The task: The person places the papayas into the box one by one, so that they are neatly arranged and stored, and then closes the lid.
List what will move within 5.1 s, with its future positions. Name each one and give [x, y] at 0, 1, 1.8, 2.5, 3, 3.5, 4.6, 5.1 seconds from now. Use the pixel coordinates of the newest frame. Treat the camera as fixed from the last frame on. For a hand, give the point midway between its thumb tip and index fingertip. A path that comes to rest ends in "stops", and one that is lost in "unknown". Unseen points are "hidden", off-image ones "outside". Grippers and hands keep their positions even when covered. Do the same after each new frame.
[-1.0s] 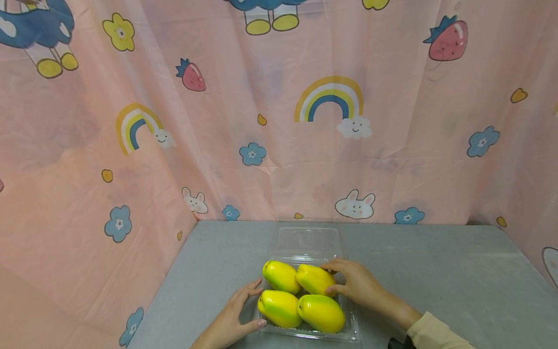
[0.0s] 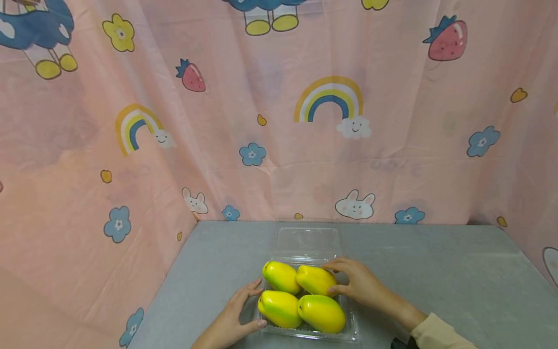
clear plastic clamshell box: [306, 291] [306, 291] [306, 291] [306, 291] [306, 291] [306, 289] [307, 271] [308, 259]
right hand: [330, 277] [349, 250] [354, 235] [351, 238] [351, 238] [352, 235] [353, 217] [353, 209]

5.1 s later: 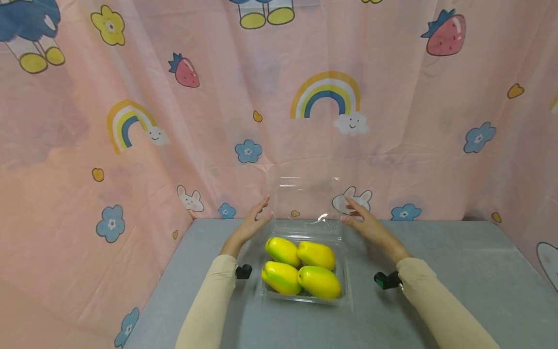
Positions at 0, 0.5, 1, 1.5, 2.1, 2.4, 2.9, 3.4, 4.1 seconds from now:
clear plastic clamshell box: [305, 257] [305, 256] [306, 257] [306, 261] [306, 265] stops
left hand: [279, 204] [276, 205] [272, 212] [268, 225] [261, 244] [262, 254] [267, 267] [270, 272] [272, 270]
right hand: [350, 206] [351, 206] [353, 212] [357, 225] [361, 246] [361, 258] [359, 271] [355, 275] [352, 275]

